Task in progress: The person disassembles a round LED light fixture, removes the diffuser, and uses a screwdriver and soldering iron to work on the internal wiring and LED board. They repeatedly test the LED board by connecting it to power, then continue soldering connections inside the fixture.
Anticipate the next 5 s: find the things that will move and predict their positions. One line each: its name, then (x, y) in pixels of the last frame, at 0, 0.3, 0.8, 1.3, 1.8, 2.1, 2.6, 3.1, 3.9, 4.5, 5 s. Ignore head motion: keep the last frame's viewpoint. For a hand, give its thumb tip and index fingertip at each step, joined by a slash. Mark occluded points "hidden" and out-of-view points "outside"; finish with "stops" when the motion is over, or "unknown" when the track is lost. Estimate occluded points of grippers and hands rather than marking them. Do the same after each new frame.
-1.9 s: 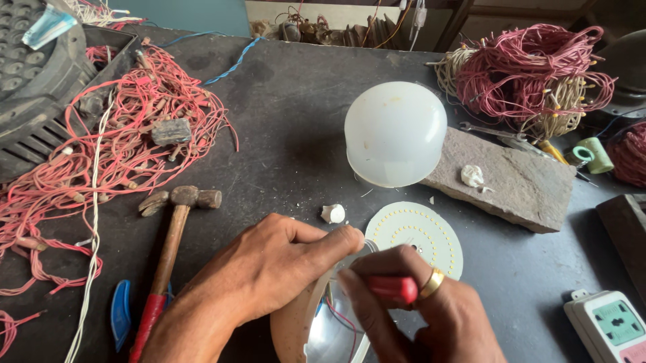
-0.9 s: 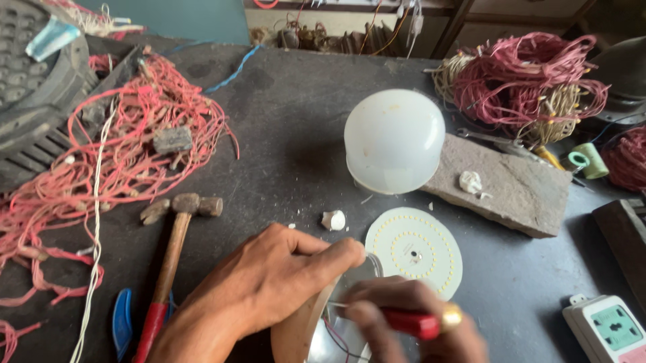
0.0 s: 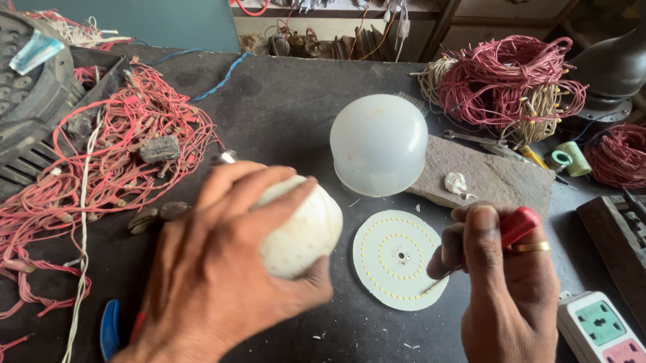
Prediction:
cream bowl-shaped bulb housing: (291, 228) (275, 228) (301, 295) (290, 301) (307, 309) (310, 307) (310, 314) (312, 297) (304, 303) (307, 304) (302, 300)
red-handled screwdriver: (490, 245) (492, 237) (381, 300) (376, 305) (412, 290) (375, 314) (360, 316) (366, 309) (371, 301) (376, 296) (383, 296)
left hand: (322, 267)/(306, 184) (270, 208)/(257, 161) (299, 221)/(299, 263) (288, 215)/(290, 270) (290, 210)/(323, 243) (306, 222)/(319, 259) (317, 233)/(307, 285) (341, 195)/(336, 241) (334, 195)/(331, 239) (321, 206)/(318, 254) (296, 220)/(297, 270)
right hand: (485, 218)/(466, 218) (466, 230)/(452, 225) (351, 301)/(347, 281) (344, 318)/(336, 291) (369, 285)/(367, 280) (325, 331)/(329, 310) (328, 315)/(336, 299) (326, 313)/(350, 284) (326, 311)/(354, 283) (328, 303)/(354, 284) (345, 294)/(361, 292)

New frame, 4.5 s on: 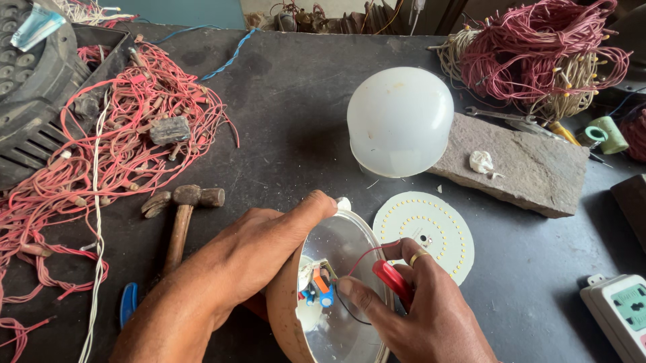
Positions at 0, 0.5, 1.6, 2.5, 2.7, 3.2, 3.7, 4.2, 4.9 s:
cream bowl-shaped bulb housing: (328, 288) (322, 284) (332, 259) (336, 276) stops
red-handled screwdriver: (394, 280) (402, 281) (540, 208) (521, 234) (516, 241) stops
round white LED board: (423, 239) (423, 239) (423, 239) (429, 240) (436, 235) (410, 206) (404, 207) (404, 210) (402, 219)
left hand: (339, 186)/(333, 237) (311, 200)/(312, 254) (315, 208)/(295, 218) (324, 215)/(305, 209) (343, 217)/(325, 199) (369, 217)/(362, 212) (360, 214)/(355, 211) (361, 216)/(354, 213) (361, 223)/(356, 213)
right hand: (345, 287)/(370, 268) (362, 279)/(377, 277) (496, 220)/(517, 225) (419, 281)/(465, 206) (452, 234)/(473, 195) (477, 180)/(444, 179) (455, 219)/(441, 199) (454, 220)/(444, 201) (449, 225)/(437, 200)

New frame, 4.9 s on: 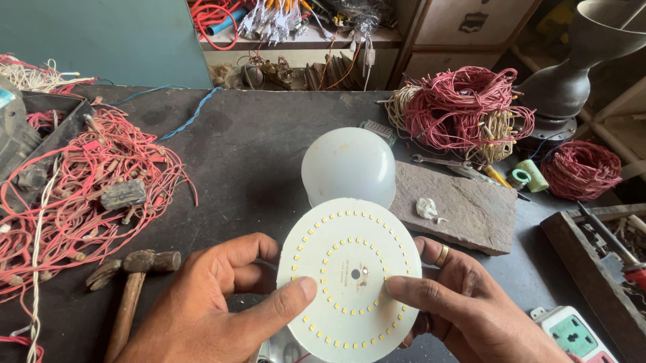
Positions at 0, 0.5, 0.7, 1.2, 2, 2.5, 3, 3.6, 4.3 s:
round white LED board: (350, 278) (348, 281) (362, 283) (386, 313) (391, 312) (404, 314) (375, 310) stops
left hand: (307, 290)/(307, 276) (308, 298)/(309, 275) (311, 304)/(308, 287) (313, 311)/(305, 304) (315, 307)/(312, 301) (307, 320)/(305, 296) (315, 315)/(313, 295) (315, 319)/(312, 292) (345, 324)/(334, 334)
right hand: (393, 281)/(386, 253) (392, 284)/(386, 253) (407, 261)/(386, 255) (412, 245)/(384, 265) (437, 223)/(391, 241) (417, 247)/(416, 270) (381, 294)/(376, 286) (356, 338)/(341, 327) (388, 311)/(384, 295)

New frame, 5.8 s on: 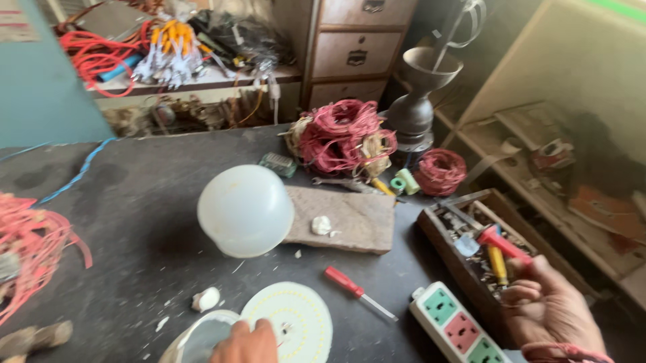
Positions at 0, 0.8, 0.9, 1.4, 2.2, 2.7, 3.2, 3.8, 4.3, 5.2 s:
cream bowl-shaped bulb housing: (200, 345) (198, 350) (198, 349) (206, 362) outside outside outside outside outside outside
round white LED board: (288, 327) (288, 327) (288, 327) (288, 327) (288, 327) (281, 331) (280, 333) (290, 338) (298, 353) (293, 350)
red-handled soldering iron: (489, 237) (408, 259) (407, 257) (416, 271) (372, 273) (323, 281) (303, 286) (316, 281) (311, 286) (313, 287)
left hand: (264, 343)/(261, 333) (262, 341)/(258, 332) (263, 342)/(258, 335) (266, 346)/(260, 333) (242, 353)/(241, 335) (235, 347)/(229, 343) (227, 350)/(227, 344) outside/(230, 356) (237, 351)/(240, 341) outside/(261, 354)
right hand: (544, 255)/(533, 264) (418, 285)/(417, 265) (418, 285)/(418, 265) (416, 283)/(416, 262) (327, 323)/(352, 291) (295, 360)/(322, 313) outside/(290, 326) outside/(306, 316) (313, 358)/(307, 332) outside/(308, 328)

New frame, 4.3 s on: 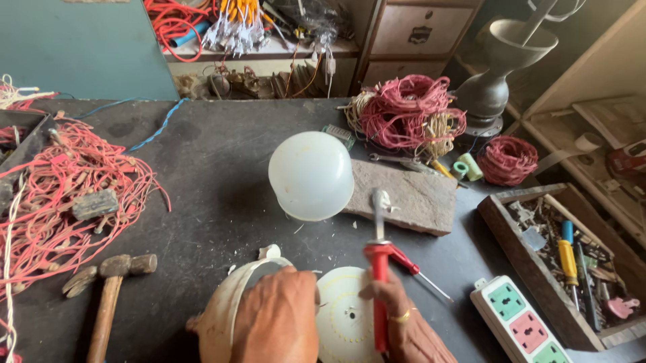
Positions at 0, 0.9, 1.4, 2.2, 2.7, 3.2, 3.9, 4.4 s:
cream bowl-shaped bulb housing: (240, 315) (264, 310) (266, 311) (276, 314) (279, 313) (279, 313) (271, 321) (265, 326)
round white LED board: (351, 316) (354, 309) (364, 306) (362, 312) (362, 314) (369, 312) (363, 316) (361, 316)
red-handled soldering iron: (378, 252) (384, 253) (377, 249) (382, 252) (381, 254) (404, 245) (389, 251) (387, 252)
left hand: (308, 300)/(311, 292) (329, 317)/(330, 307) (320, 321)/(322, 310) (334, 328)/(333, 320) (340, 322)/(341, 313) (348, 316)/(348, 302) (319, 347)/(323, 328) (321, 347)/(325, 332)
right hand: (373, 321)/(370, 295) (359, 359)/(376, 291) outside/(370, 285) (374, 334)/(376, 273) (375, 292)/(371, 261) outside/(397, 284) outside/(382, 291) outside/(381, 289)

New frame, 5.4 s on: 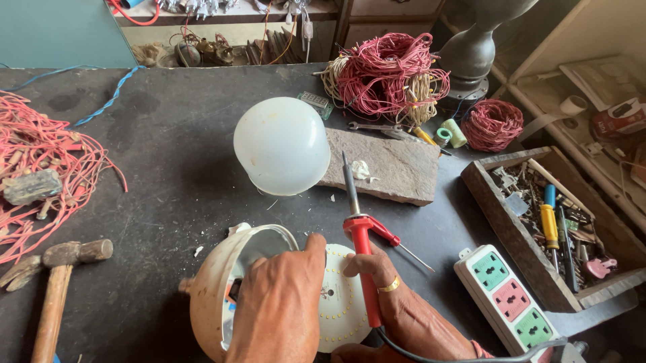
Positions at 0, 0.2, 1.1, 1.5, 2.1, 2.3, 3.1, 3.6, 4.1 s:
cream bowl-shaped bulb housing: (236, 288) (235, 289) (235, 281) (236, 282) (186, 268) (178, 264) (180, 262) (180, 262) (185, 262)
round white LED board: (331, 294) (330, 295) (330, 295) (330, 295) (290, 267) (287, 264) (287, 264) (285, 260) (286, 258)
red-handled soldering iron: (357, 226) (367, 220) (413, 314) (456, 245) (349, 219) (365, 218) (364, 219) (337, 224) (356, 240)
left hand: (302, 280)/(311, 262) (304, 278)/(309, 259) (301, 261)/(300, 254) (295, 266)/(297, 257) (255, 242)/(260, 237) (253, 241)/(254, 234) (249, 244)/(257, 226) (249, 238)/(255, 222) (251, 238)/(254, 218)
right hand: (346, 348)/(355, 266) (349, 334)/(362, 273) (465, 314)/(451, 309) (450, 265)/(437, 247) (312, 321)/(344, 250) (332, 299)/(356, 243) (328, 280)/(353, 235) (303, 301)/(329, 248) (380, 275)/(369, 248)

